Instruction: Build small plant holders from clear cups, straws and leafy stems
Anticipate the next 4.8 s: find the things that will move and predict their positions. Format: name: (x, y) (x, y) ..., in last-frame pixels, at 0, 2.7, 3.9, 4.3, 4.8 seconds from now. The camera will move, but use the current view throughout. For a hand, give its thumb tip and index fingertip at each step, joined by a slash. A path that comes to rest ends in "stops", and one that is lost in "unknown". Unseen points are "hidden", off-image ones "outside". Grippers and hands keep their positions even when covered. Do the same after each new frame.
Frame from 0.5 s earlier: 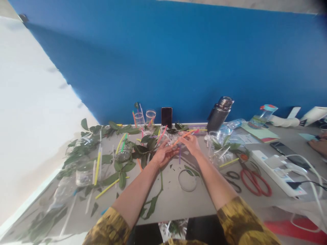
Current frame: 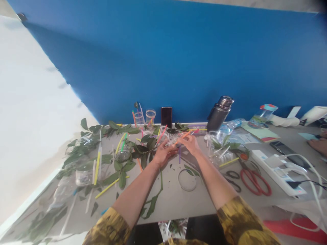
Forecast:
orange straw: (184, 137) (182, 138) (174, 134) (180, 134) (176, 138)
purple straw: (180, 156) (180, 156) (182, 153) (182, 136) (180, 136)
left hand: (176, 145)/(171, 139) (175, 145)/(168, 136) (166, 138)/(167, 135) (171, 142)/(165, 133) (175, 145)/(169, 134)
right hand: (177, 138)/(178, 140) (178, 140)/(179, 140) (177, 145)/(182, 148) (182, 134)/(181, 137) (179, 134)/(181, 139)

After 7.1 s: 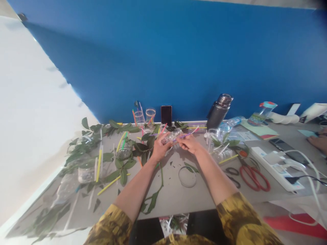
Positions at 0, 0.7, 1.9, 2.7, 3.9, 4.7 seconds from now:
clear ribbed plastic cup: (172, 137) (172, 137) (166, 129) (169, 129) (172, 132) (175, 136)
purple straw: (178, 136) (178, 136) (163, 123) (165, 126) (170, 124) (175, 129)
left hand: (173, 142)/(170, 133) (172, 141)/(167, 131) (158, 131)/(164, 129) (160, 132)/(165, 129) (167, 136)/(171, 133) (170, 137)/(174, 137)
right hand: (175, 139)/(179, 140) (176, 136)/(179, 136) (156, 164)/(163, 162) (170, 152)/(171, 150) (181, 133)/(182, 134) (183, 134)/(184, 135)

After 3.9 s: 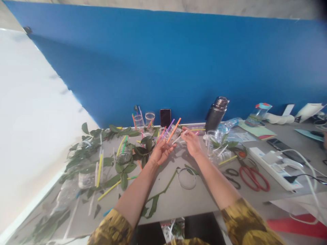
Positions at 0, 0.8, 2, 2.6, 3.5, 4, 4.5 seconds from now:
clear ribbed plastic cup: (171, 135) (175, 138) stops
orange straw: (174, 130) (176, 131) (178, 134) (177, 135) (178, 137) (178, 135) (177, 135)
purple straw: (169, 127) (174, 132) hidden hidden (177, 135) (177, 133) (176, 133)
left hand: (167, 138)/(170, 136) (169, 139)/(174, 139) (178, 148)/(175, 140) (177, 146)/(173, 141) (178, 148)/(173, 140) (177, 147)/(172, 137) (176, 147)/(171, 135)
right hand: (180, 135)/(181, 136) (182, 136)/(183, 137) (182, 137)/(183, 140) (179, 139)/(182, 143) (179, 145)/(180, 144) (180, 140)/(180, 140) (187, 135)/(182, 137)

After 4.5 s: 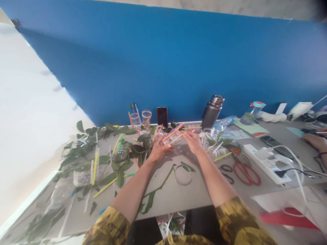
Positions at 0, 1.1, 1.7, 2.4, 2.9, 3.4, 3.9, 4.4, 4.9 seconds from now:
clear ribbed plastic cup: (172, 137) (164, 137) (158, 128) (164, 131) (171, 135) stops
orange straw: (174, 133) (158, 127) (152, 120) (158, 122) (169, 128) (169, 129) (171, 130) (170, 130) (171, 133)
purple straw: (173, 131) (168, 127) (159, 121) (165, 124) (173, 130) (172, 132) (173, 133) (172, 133) hidden
green straw: hidden hidden (175, 141) (176, 138) (180, 136) (180, 135) (180, 135) (179, 133) (182, 137)
left hand: (172, 145)/(167, 133) (153, 144)/(167, 140) (153, 131)/(161, 131) (158, 134)/(166, 135) (167, 139)/(169, 135) (172, 143)/(169, 135) (174, 145)/(171, 137) stops
right hand: (182, 133)/(179, 135) (160, 160)/(158, 159) (186, 140)/(186, 141) (176, 138)/(176, 140) (178, 136)/(179, 141) (176, 137)/(179, 141) (176, 137)/(180, 142) (177, 136)/(183, 138) (178, 137)/(179, 139)

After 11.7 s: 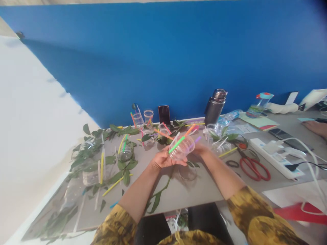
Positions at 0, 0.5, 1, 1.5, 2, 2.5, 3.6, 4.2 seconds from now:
clear ribbed plastic cup: (182, 147) (175, 134) (173, 133) (174, 132) (172, 132) (173, 132) (177, 135) (177, 135)
orange straw: (189, 132) (191, 123) (185, 126) (182, 126) (180, 126) (181, 127) (185, 132) (185, 132)
purple straw: (195, 142) (179, 128) hidden hidden hidden hidden hidden hidden
white straw: (174, 141) (169, 130) (167, 131) (169, 129) (167, 130) (168, 130) (173, 131) (174, 131)
green straw: (177, 145) (173, 126) (172, 125) (174, 126) (172, 126) (172, 127) (178, 129) (178, 129)
left hand: (168, 154)/(183, 149) (170, 140)/(173, 139) (170, 137)/(172, 138) (177, 142)/(176, 139) (173, 139)/(174, 140) (175, 140)/(176, 141) (179, 143)/(180, 141) (181, 144)/(175, 137)
right hand: (179, 134)/(177, 136) (185, 132)/(185, 132) (176, 140)/(177, 140) (175, 139)/(179, 141) (175, 139)/(178, 142) (173, 139)/(178, 143) (182, 130)/(183, 134) (182, 130)/(185, 136)

